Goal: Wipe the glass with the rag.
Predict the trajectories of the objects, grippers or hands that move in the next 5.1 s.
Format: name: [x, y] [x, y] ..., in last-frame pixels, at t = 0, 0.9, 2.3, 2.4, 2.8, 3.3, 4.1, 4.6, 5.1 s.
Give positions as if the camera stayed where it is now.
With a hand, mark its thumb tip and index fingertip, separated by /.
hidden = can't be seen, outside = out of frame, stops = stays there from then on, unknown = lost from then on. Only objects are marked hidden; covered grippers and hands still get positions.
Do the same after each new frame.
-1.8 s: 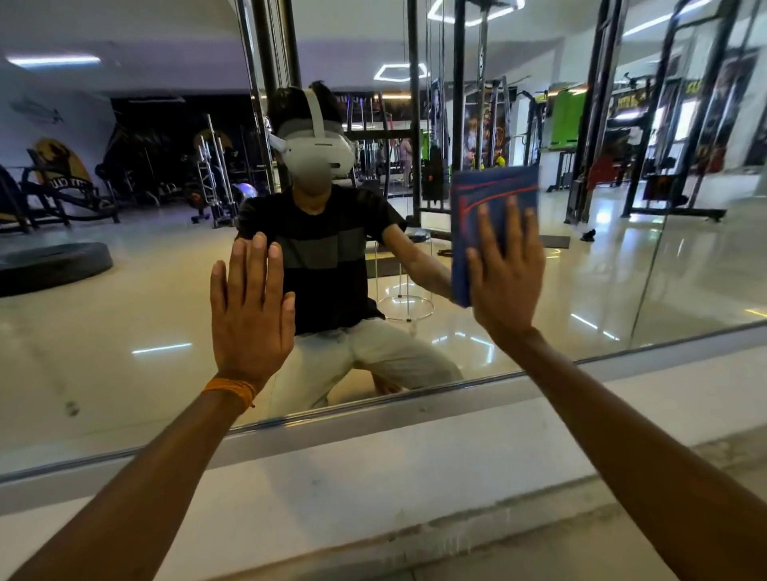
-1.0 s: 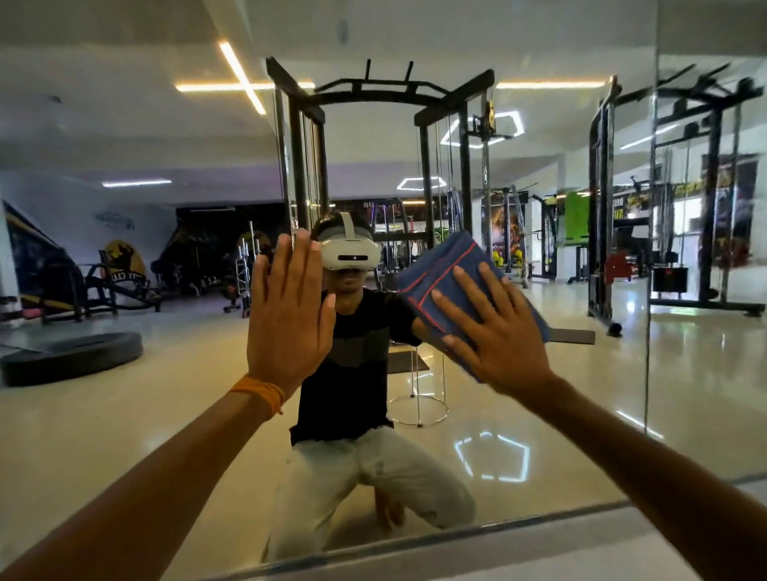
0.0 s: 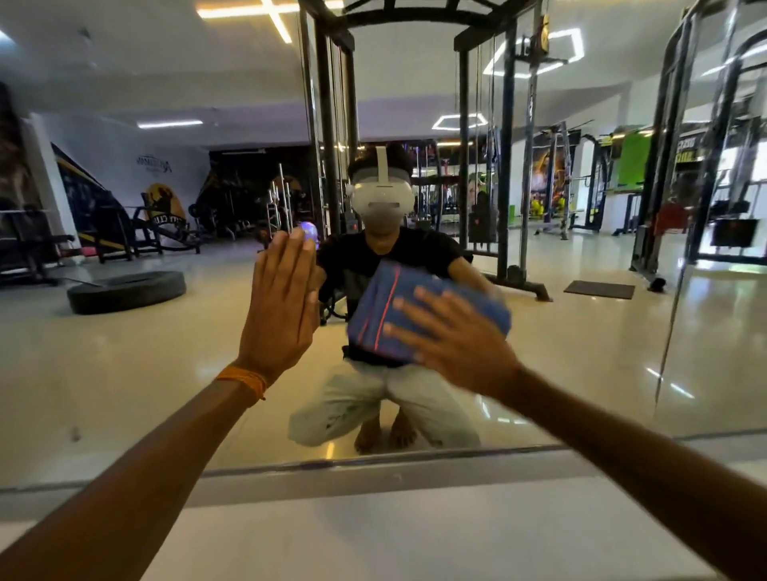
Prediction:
blue rag with red trim: [425, 315] [439, 406] [458, 379] [488, 378] [502, 401] [497, 399] [591, 400] [516, 430] [455, 440]
left hand: [311, 287]/[301, 239] [320, 322]/[301, 276] [370, 335]/[352, 292] [367, 335]/[351, 293] [402, 348]/[391, 302] [417, 335]/[408, 290] stops
right hand: [412, 349]/[388, 316] [440, 438]/[409, 413] [429, 405]/[454, 367] [478, 398]/[502, 360] [474, 408]/[495, 379] [458, 414]/[475, 378] [565, 394]/[590, 365] [509, 454]/[480, 431] [454, 464]/[419, 449]

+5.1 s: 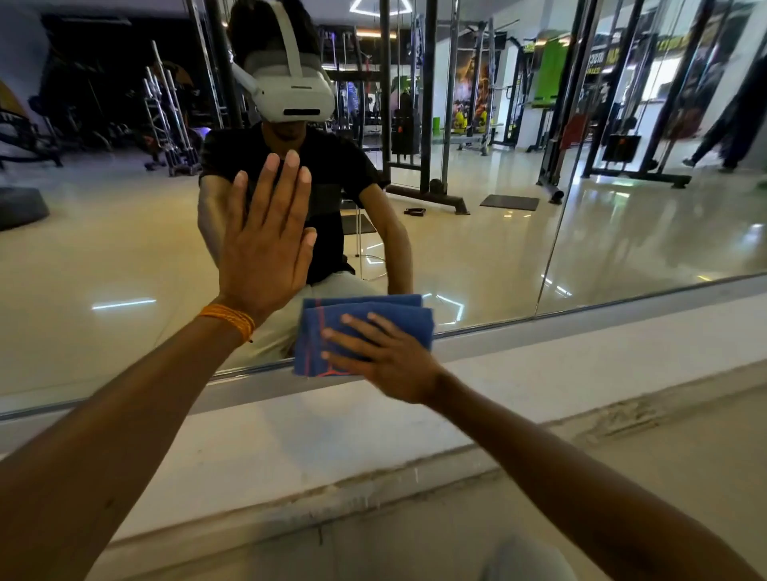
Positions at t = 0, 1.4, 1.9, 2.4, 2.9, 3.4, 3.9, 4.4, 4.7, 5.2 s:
blue rag with red trim: [363, 335] [439, 149] [475, 94] [440, 146] [464, 186] [485, 222] [564, 184] [540, 201] [551, 198] [615, 142]
left hand: [310, 223]/[296, 166] [216, 211]/[190, 149] [320, 8]/outside [324, 15]/outside [348, 104]/[318, 21] [352, 174]/[331, 107] [356, 236]/[336, 184] [355, 227]/[345, 170] [398, 217]/[393, 158] [438, 140]/[436, 75]
right hand: [362, 357]/[326, 347] [405, 175]/[412, 121] [437, 120]/[453, 62] [410, 185]/[406, 131] [436, 222]/[437, 174] [452, 255]/[462, 212] [539, 181]/[575, 151] [503, 200]/[551, 162] [520, 209]/[557, 166] [582, 153]/[622, 106]

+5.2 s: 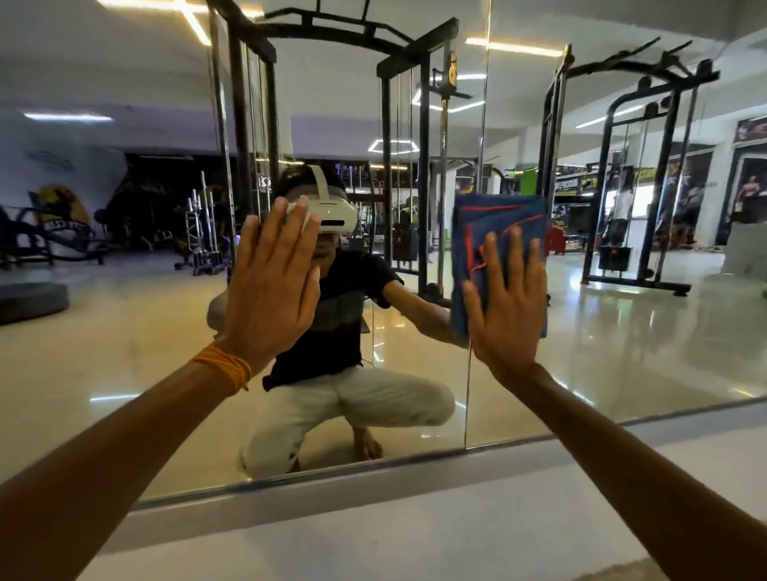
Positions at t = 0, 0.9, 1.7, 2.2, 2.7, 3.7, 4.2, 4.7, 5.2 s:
blue rag with red trim: [501, 266] [425, 265] [475, 257] [528, 223] [486, 283] [512, 356] [473, 534] [449, 514] [380, 315]
left hand: [313, 263]/[305, 209] [273, 278]/[267, 227] [281, 295]/[274, 242] [316, 280]/[304, 228] [325, 279]/[305, 226] [384, 385]/[377, 345] [478, 508]/[456, 471] [459, 494]/[433, 475] [403, 325]/[369, 279]
right hand: [471, 275]/[502, 234] [399, 286]/[402, 244] [444, 282]/[461, 233] [493, 230]/[529, 197] [447, 300]/[478, 255] [526, 378]/[513, 364] [483, 512]/[460, 509] [476, 498]/[452, 485] [493, 342]/[506, 304]

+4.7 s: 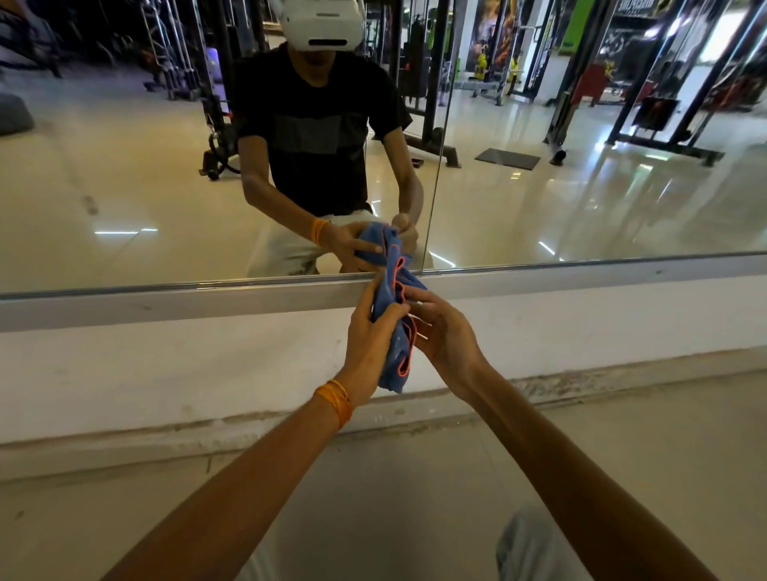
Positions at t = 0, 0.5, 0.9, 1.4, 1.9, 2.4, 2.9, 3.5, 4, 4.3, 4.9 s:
blue rag with red trim: [397, 317] [329, 99] [322, 113] [340, 158] [336, 145] [329, 52] outside outside outside outside outside
left hand: [408, 302]/[390, 289] [357, 115]/[316, 46] [367, 151]/[367, 86] [370, 201]/[391, 150] [366, 184]/[381, 128] [372, 78]/[364, 3] outside outside outside outside outside
right hand: [421, 305]/[403, 295] [464, 156]/[489, 111] [461, 97]/[490, 39] [485, 67]/[512, 1] [481, 78]/[508, 7] [481, 76]/[506, 9] [479, 78]/[504, 10] [537, 34]/outside [550, 23]/outside [539, 30]/outside outside

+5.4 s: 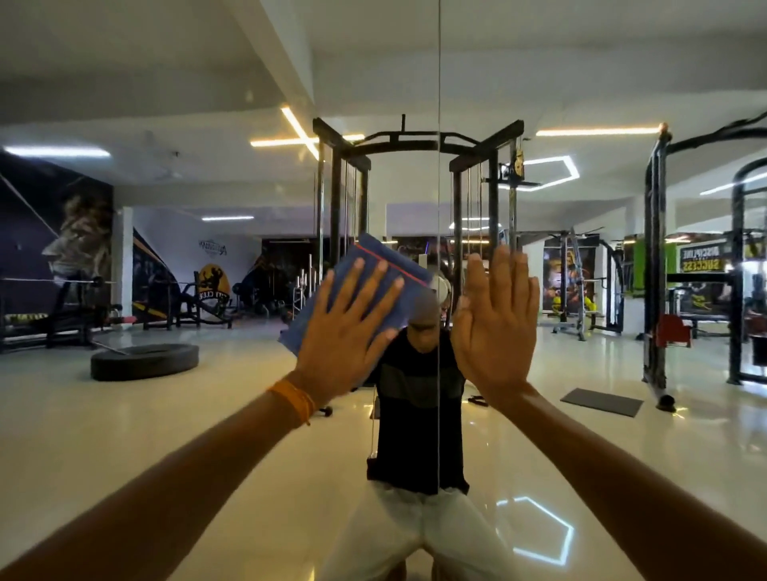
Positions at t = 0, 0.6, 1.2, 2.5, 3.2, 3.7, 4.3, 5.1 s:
blue rag with red trim: [355, 305] [319, 219] [214, 200] [306, 296] [388, 504] [399, 456] [437, 387] [491, 478]
left hand: [393, 319]/[386, 270] [354, 219]/[339, 169] [239, 179]/[196, 154] [342, 295]/[322, 249] [417, 542]/[431, 493] [431, 487]/[435, 438] [472, 417]/[478, 367] [522, 522]/[544, 477]
right hand: [468, 297]/[484, 253] [466, 294]/[486, 251] [460, 294]/[478, 250] [478, 352]/[490, 304] [487, 376]/[499, 329] [529, 414]/[543, 366] [548, 439]/[565, 390] [595, 447]/[623, 397]

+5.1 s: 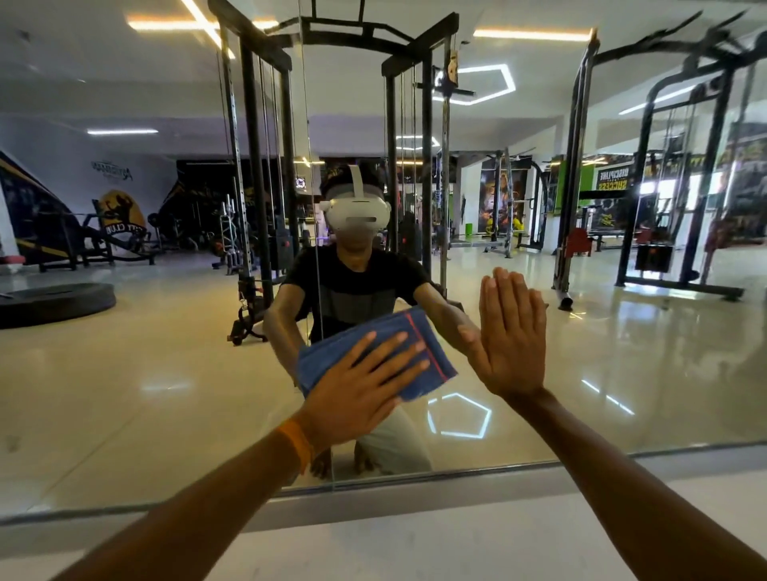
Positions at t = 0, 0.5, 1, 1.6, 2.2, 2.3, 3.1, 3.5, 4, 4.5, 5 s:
blue rag with red trim: [376, 359] [358, 380] [349, 386] [348, 360] [356, 346] [373, 413] [346, 330] [257, 342] [320, 413] [362, 421] [377, 313]
left hand: [402, 393]/[423, 352] [375, 409]/[402, 375] [362, 407]/[390, 370] [361, 368]/[373, 329] [376, 361]/[365, 316] [393, 428]/[396, 385] [368, 332]/[339, 291] [281, 341]/[231, 317] [352, 413]/[313, 378] [390, 425]/[366, 385] [399, 316]/[384, 268]
right hand: [468, 322]/[495, 277] [467, 322]/[496, 278] [466, 325]/[495, 279] [469, 324]/[495, 279] [465, 339]/[489, 298] [465, 340]/[490, 298] [463, 341]/[488, 301] [467, 340]/[490, 300] [467, 398]/[481, 358] [468, 399]/[482, 359] [513, 323]/[536, 280]

